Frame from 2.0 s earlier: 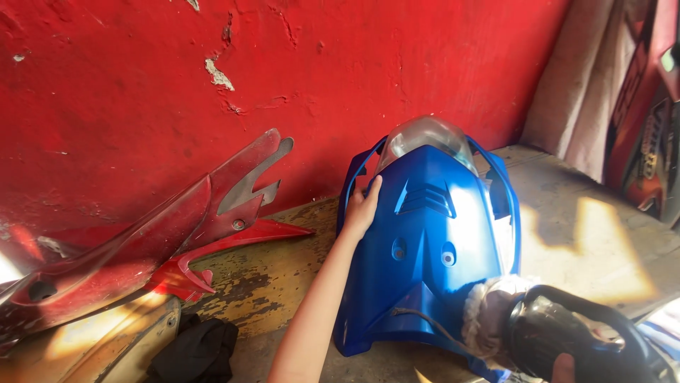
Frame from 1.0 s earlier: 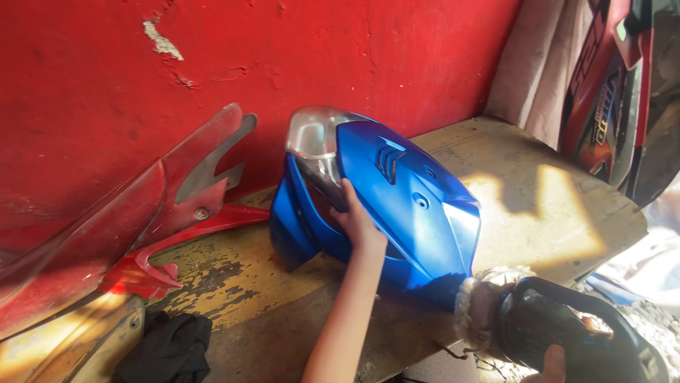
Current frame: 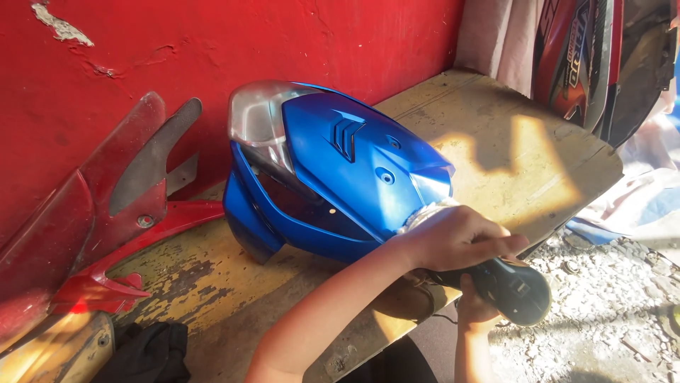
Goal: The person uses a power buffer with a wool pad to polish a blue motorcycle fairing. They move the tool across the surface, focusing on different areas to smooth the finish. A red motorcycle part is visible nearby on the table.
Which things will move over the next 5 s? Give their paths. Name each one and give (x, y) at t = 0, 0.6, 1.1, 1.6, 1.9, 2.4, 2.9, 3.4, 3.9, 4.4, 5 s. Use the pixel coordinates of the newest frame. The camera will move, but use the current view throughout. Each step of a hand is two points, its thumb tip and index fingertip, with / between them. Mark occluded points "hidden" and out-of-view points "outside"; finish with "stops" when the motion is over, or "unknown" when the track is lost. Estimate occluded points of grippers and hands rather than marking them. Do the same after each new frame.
black power buffer with wool pad: (483, 271) (471, 269) (459, 262) (439, 260) (440, 261) (417, 259) (395, 255) (391, 255) (363, 275) (336, 276) (288, 257)
left hand: (516, 248)/(493, 262) (491, 254)/(483, 265) (475, 256)/(469, 261) (444, 248)/(445, 257) (440, 246)/(427, 261) (403, 246)/(411, 251) (383, 242)/(399, 243) (369, 233)/(390, 245) (335, 272)/(341, 282) (297, 278)/(297, 288) (228, 257)/(244, 270)
right hand: (465, 275)/(505, 259) (452, 267)/(489, 253) (438, 260)/(483, 244) (426, 258)/(462, 242) (421, 253)/(461, 237) (399, 255)/(449, 243) (381, 247)/(424, 236) (377, 248)/(423, 233) (357, 282)/(402, 263) (337, 282)/(375, 254) (302, 258)/(330, 236)

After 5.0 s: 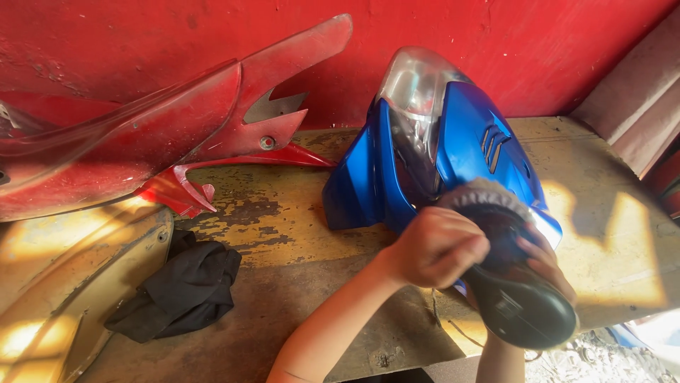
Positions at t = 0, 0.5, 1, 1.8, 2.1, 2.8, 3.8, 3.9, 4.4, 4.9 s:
black power buffer with wool pad: (505, 264) (475, 233) (454, 212) (459, 223) (447, 213) (440, 186) (409, 139) (393, 133) (374, 107) (357, 92)
left hand: (481, 244)/(467, 259) (424, 201)/(420, 226) (397, 176)/(397, 208) (426, 190)/(419, 215) (412, 183)/(407, 209) (389, 141)/(395, 177) (334, 96)/(353, 140) (313, 91)/(336, 135) (282, 66)/(317, 111) (262, 60)/(302, 99)
right hand: (485, 264)/(529, 256) (476, 236)/(491, 225) (453, 211)/(470, 205) (423, 227)/(476, 201) (416, 227)/(470, 201) (407, 204)/(451, 169) (389, 154)/(421, 120) (383, 144)/(409, 114) (361, 122)/(382, 87) (346, 106)/(356, 69)

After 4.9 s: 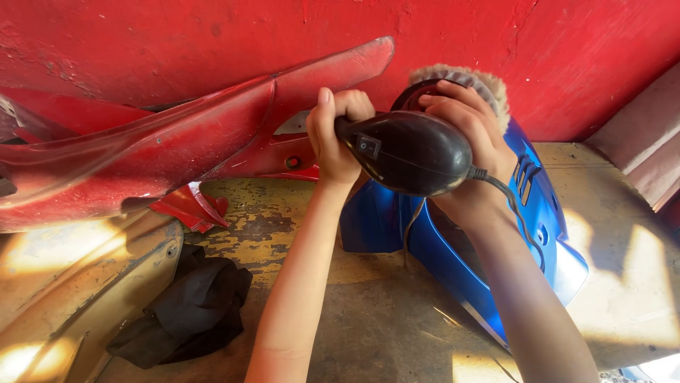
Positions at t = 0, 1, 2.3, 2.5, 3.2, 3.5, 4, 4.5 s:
black power buffer with wool pad: (425, 136) (402, 170) (391, 194) (395, 202) (392, 207) (416, 232) (459, 259) (533, 276)
left hand: (323, 93)/(355, 134) (303, 136)/(331, 171) (287, 157)/(317, 188) (290, 166)/(321, 197) (293, 177)/(318, 204) (336, 201)/(347, 225) (390, 224)/(387, 245) (481, 246)/(456, 262)
right hand: (409, 149)/(433, 114) (377, 209)/(406, 138) (381, 213)/(393, 173) (382, 225)/(394, 182) (381, 216)/(394, 187) (406, 246)/(425, 212) (445, 264)/(476, 236) (512, 269)/(542, 255)

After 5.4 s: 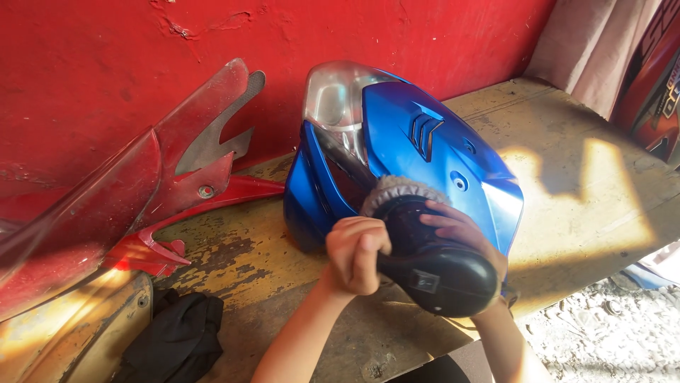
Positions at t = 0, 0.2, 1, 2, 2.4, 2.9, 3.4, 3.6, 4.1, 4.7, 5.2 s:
black power buffer with wool pad: (425, 250) (440, 250) (490, 263) (541, 261) (570, 279) (590, 280) (601, 285) (595, 275) (604, 277) (606, 294) (586, 271)
left hand: (371, 233)/(374, 252) (389, 231)/(390, 251) (441, 242)/(432, 261) (514, 247)/(489, 262) (556, 254)/(539, 268) (589, 256)/(570, 267) (605, 259)/(585, 272) (599, 249)/(577, 266) (614, 251)/(591, 265) (635, 272)/(616, 284) (608, 243)/(586, 257)
right hand: (422, 250)/(439, 229) (440, 251)/(454, 229) (486, 266)/(498, 244) (533, 272)/(550, 254) (525, 278)/(565, 264) (551, 284)/(599, 269) (558, 290)/(610, 275) (558, 285)/(608, 273) (566, 284)/(614, 269) (570, 295)/(614, 282) (553, 272)/(603, 264)

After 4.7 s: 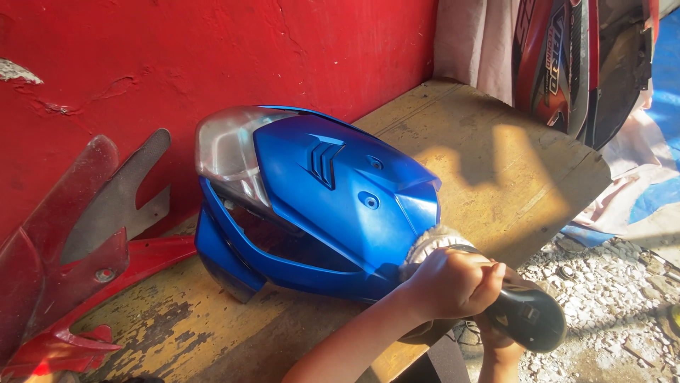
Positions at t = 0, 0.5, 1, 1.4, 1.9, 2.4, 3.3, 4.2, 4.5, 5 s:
black power buffer with wool pad: (491, 293) (468, 274) (452, 253) (432, 230) (421, 223) (399, 228) (342, 222) (317, 214) (313, 220) (281, 211)
left hand: (498, 270)/(491, 283) (467, 248)/(459, 263) (436, 221)/(437, 237) (401, 197)/(414, 215) (389, 191)/(403, 207) (356, 197)/(375, 212) (287, 183)/(311, 207) (247, 175)/(276, 204) (240, 182)/(270, 208) (195, 174)/(237, 201)
right hand: (469, 297)/(504, 275) (451, 278)/(490, 260) (437, 259)/(472, 231) (423, 245)/(451, 213) (408, 241)/(439, 209) (381, 242)/(413, 206) (335, 239)/(361, 198) (308, 232)/(343, 190) (297, 234)/(319, 193) (275, 230)/(302, 182)

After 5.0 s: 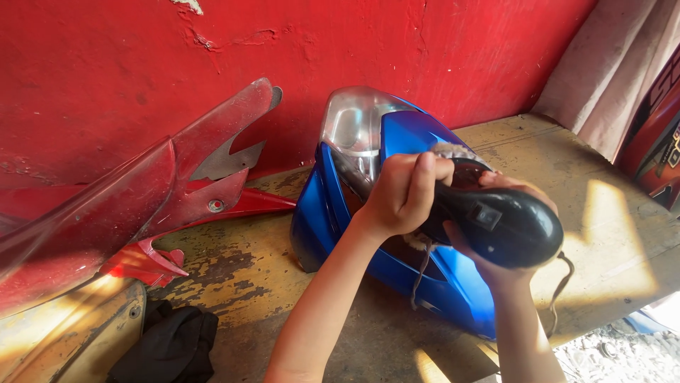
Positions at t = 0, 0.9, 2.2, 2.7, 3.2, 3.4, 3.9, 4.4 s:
black power buffer with wool pad: (483, 211) (458, 190) (458, 166) (444, 160) (406, 152) (380, 145) (437, 153) (507, 164)
left hand: (430, 150)/(432, 186) (401, 142)/(408, 177) (400, 107)/(404, 150) (376, 104)/(388, 146) (330, 104)/(355, 142) (296, 100)/(328, 139) (374, 97)/(391, 139) (463, 110)/(462, 145)
right hand: (442, 223)/(508, 187) (426, 210)/(486, 165) (426, 188)/(487, 140) (413, 184)/(467, 132) (381, 177)/(419, 122) (359, 170)/(396, 115) (411, 179)/(462, 126) (473, 183)/(539, 140)

